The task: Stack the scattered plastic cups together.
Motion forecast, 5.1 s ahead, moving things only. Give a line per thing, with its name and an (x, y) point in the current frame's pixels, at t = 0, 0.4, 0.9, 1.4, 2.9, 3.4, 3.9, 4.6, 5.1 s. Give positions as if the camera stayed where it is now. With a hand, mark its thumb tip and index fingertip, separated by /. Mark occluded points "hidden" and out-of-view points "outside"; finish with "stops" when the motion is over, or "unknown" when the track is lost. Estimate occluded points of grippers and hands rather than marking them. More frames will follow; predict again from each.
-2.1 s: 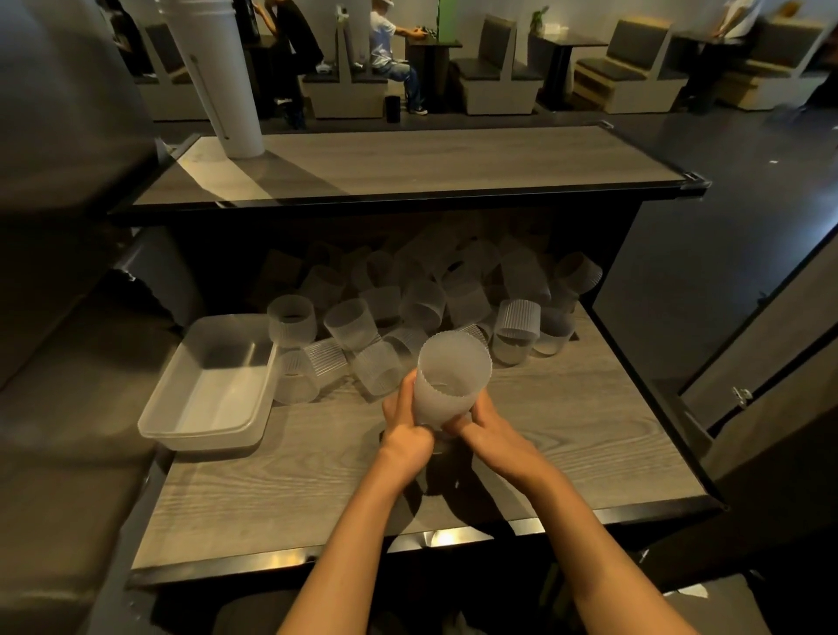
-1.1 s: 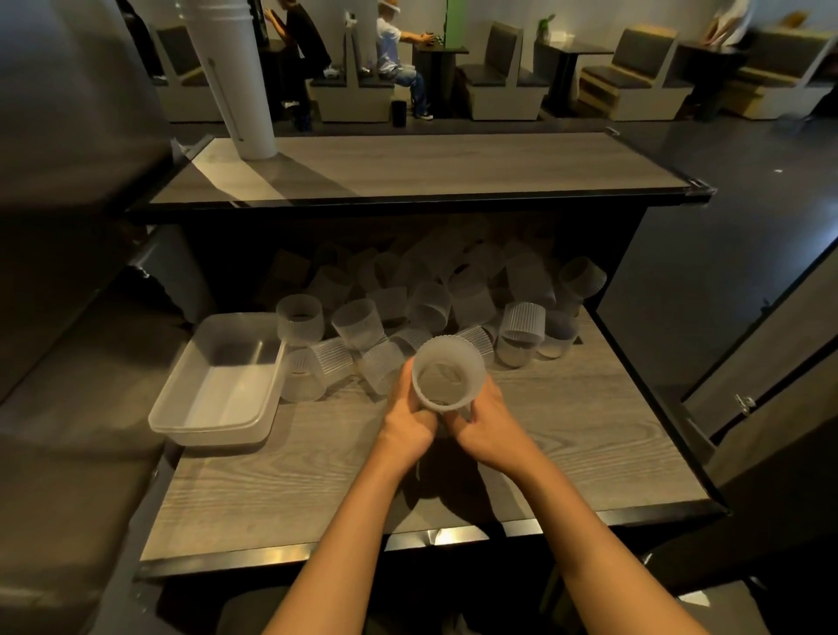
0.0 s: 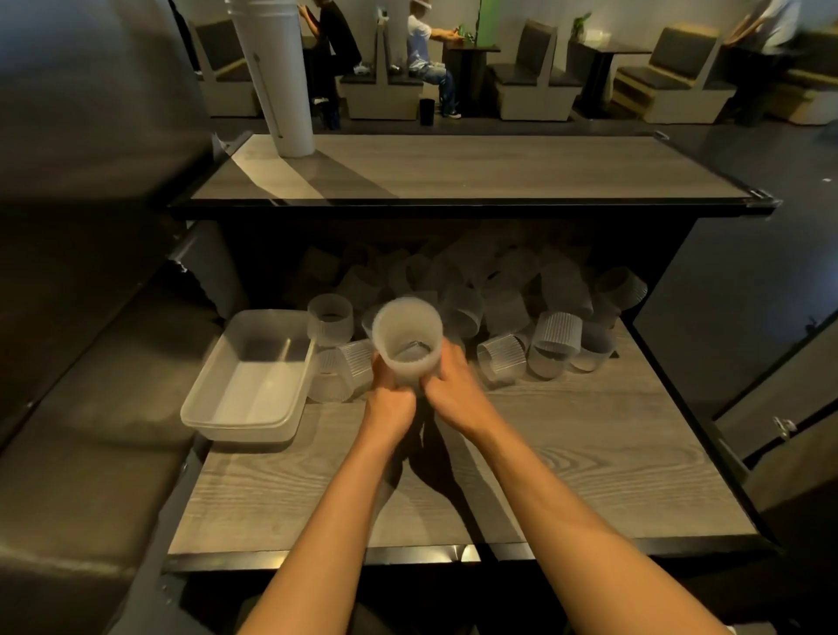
stack of translucent ribbed plastic cups: (407, 340) (421, 364) (439, 396) (431, 369) (445, 388) (432, 414) (375, 422) (346, 409) (354, 422)

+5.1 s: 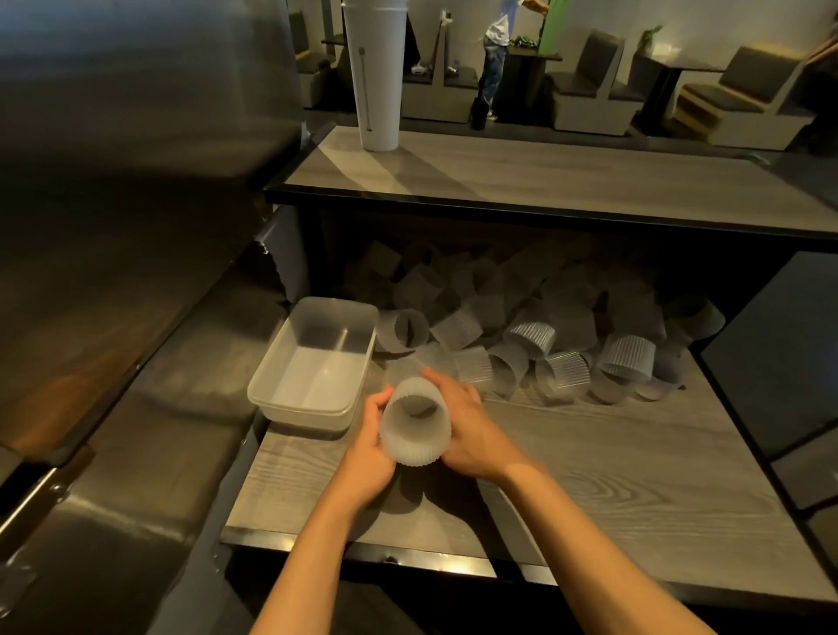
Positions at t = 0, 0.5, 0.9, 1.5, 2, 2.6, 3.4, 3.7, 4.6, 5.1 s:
stack of translucent ribbed plastic cups: (416, 422) (438, 427) (428, 422) (426, 431) (430, 422) (455, 408) (538, 421) (535, 386) (488, 369) (506, 410)
left hand: (421, 433)/(397, 390) (433, 461)/(427, 412) (415, 467)/(414, 405) (416, 435)/(410, 396) (436, 420)/(428, 392) (455, 425)/(448, 387) (517, 428)/(495, 362) (530, 391)/(518, 347) (503, 393)/(479, 357) (495, 454)/(482, 395)
right hand: (410, 435)/(420, 367) (443, 463)/(435, 412) (448, 467)/(441, 404) (423, 443)/(416, 407) (440, 444)/(454, 375) (466, 437)/(460, 387) (500, 436)/(531, 375) (514, 385)/(531, 354) (471, 406)/(496, 356) (488, 454)/(503, 400)

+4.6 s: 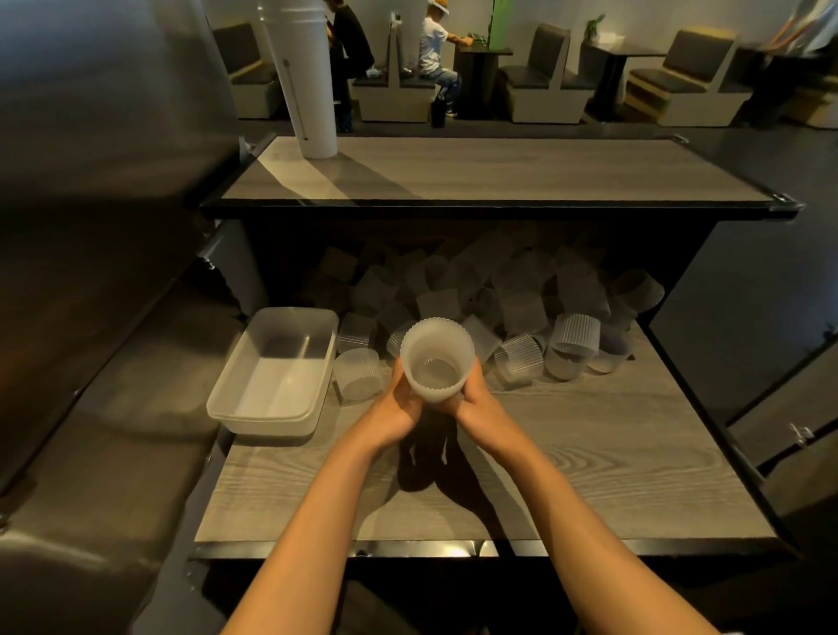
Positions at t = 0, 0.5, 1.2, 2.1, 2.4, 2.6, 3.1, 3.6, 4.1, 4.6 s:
stack of translucent ribbed plastic cups: (437, 360) (457, 397) (455, 396) (404, 355) (377, 344) (377, 344) (367, 350) (401, 372) (379, 360) (402, 390)
left hand: (451, 380)/(431, 349) (450, 440)/(436, 385) (440, 433)/(438, 387) (398, 376)/(386, 353) (354, 354)/(359, 341) (364, 349)/(354, 332) (364, 375)/(348, 342) (401, 405)/(383, 373) (393, 422)/(371, 376) (419, 441)/(388, 395)
right hand: (424, 396)/(444, 346) (439, 440)/(454, 387) (450, 438)/(459, 384) (399, 374)/(402, 339) (367, 367)/(371, 337) (360, 364)/(365, 339) (354, 371)/(370, 343) (390, 400)/(404, 368) (396, 399)/(394, 365) (425, 419)/(416, 390)

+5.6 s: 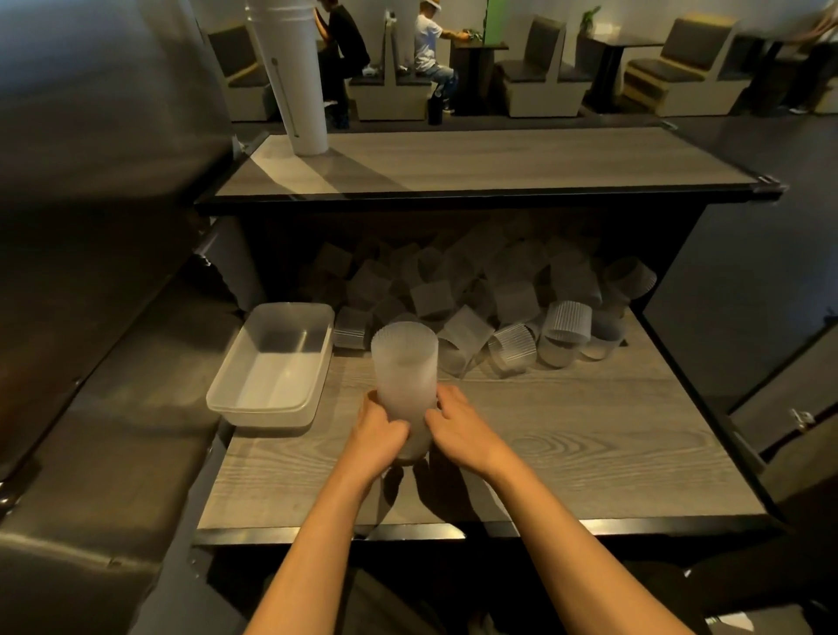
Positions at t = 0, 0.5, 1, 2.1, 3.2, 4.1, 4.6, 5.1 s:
stack of translucent ribbed plastic cups: (406, 385) (465, 386) (441, 371) (455, 400) (451, 371) (453, 370) (459, 370) (470, 366)
left hand: (405, 429)/(391, 395) (445, 407)/(446, 369) (446, 379)/(435, 355) (459, 410)/(459, 389) (477, 370)/(448, 333) (475, 376)/(447, 348) (470, 384)/(454, 361) (479, 380)/(457, 343)
right hand: (425, 409)/(420, 383) (460, 410)/(458, 372) (443, 378)/(447, 340) (464, 410)/(478, 363) (444, 375)/(459, 331) (457, 376)/(474, 331) (459, 384)/(477, 332) (457, 380)/(468, 341)

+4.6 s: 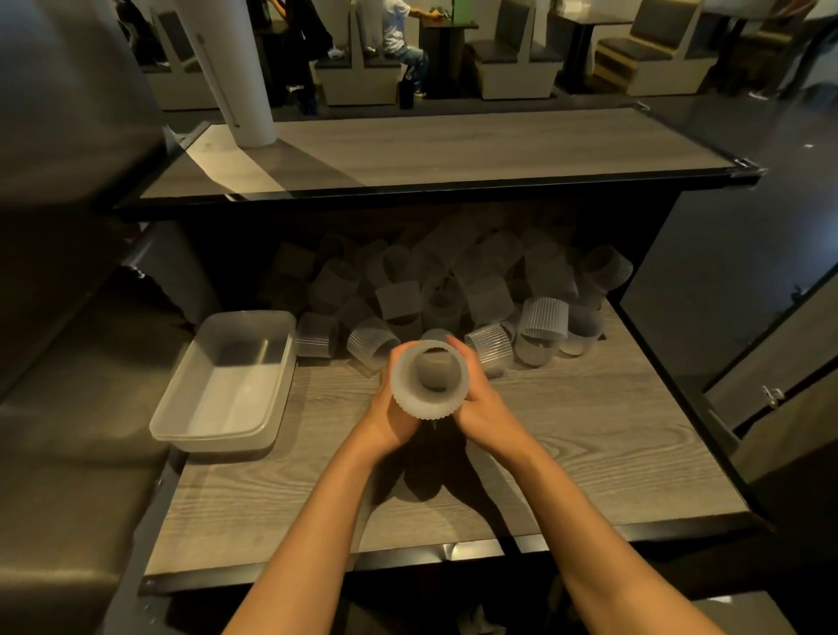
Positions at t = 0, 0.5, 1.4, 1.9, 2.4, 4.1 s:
stack of translucent ribbed plastic cups: (429, 380) (441, 376) (481, 387) (501, 370) (521, 354) (641, 340)
left hand: (442, 394)/(425, 368) (451, 391)/(427, 351) (466, 387)/(450, 343) unknown
right hand: (430, 396)/(448, 338) (427, 392)/(438, 349) (452, 393)/(468, 357) unknown

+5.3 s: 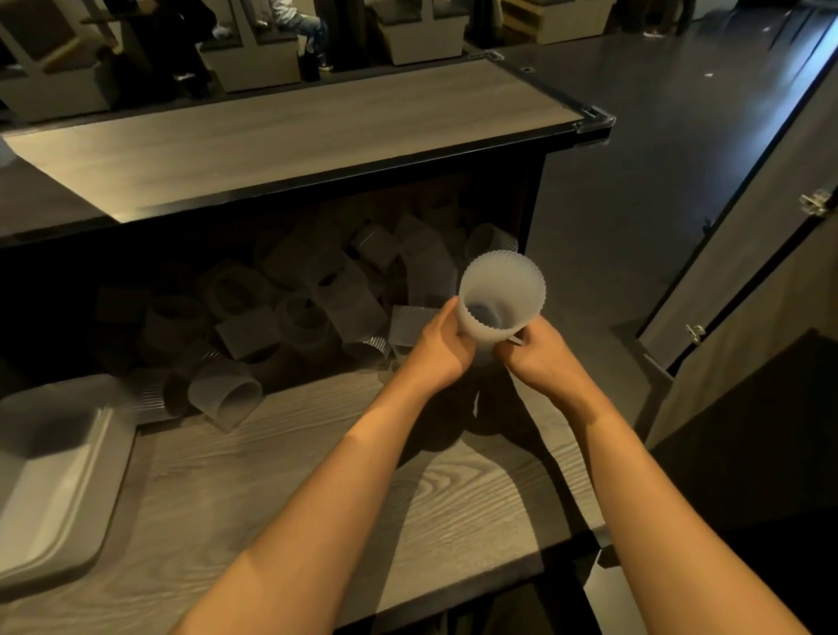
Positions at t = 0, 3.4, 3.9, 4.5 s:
stack of translucent ribbed plastic cups: (499, 300) (416, 408) (386, 399) (370, 429)
left hand: (471, 329)/(472, 298) (407, 407)/(389, 343) (372, 447)/(377, 402) (358, 485)/(357, 434)
right hand: (486, 341)/(490, 294) (424, 401)/(419, 327) (403, 474)/(381, 405) (382, 508)/(376, 422)

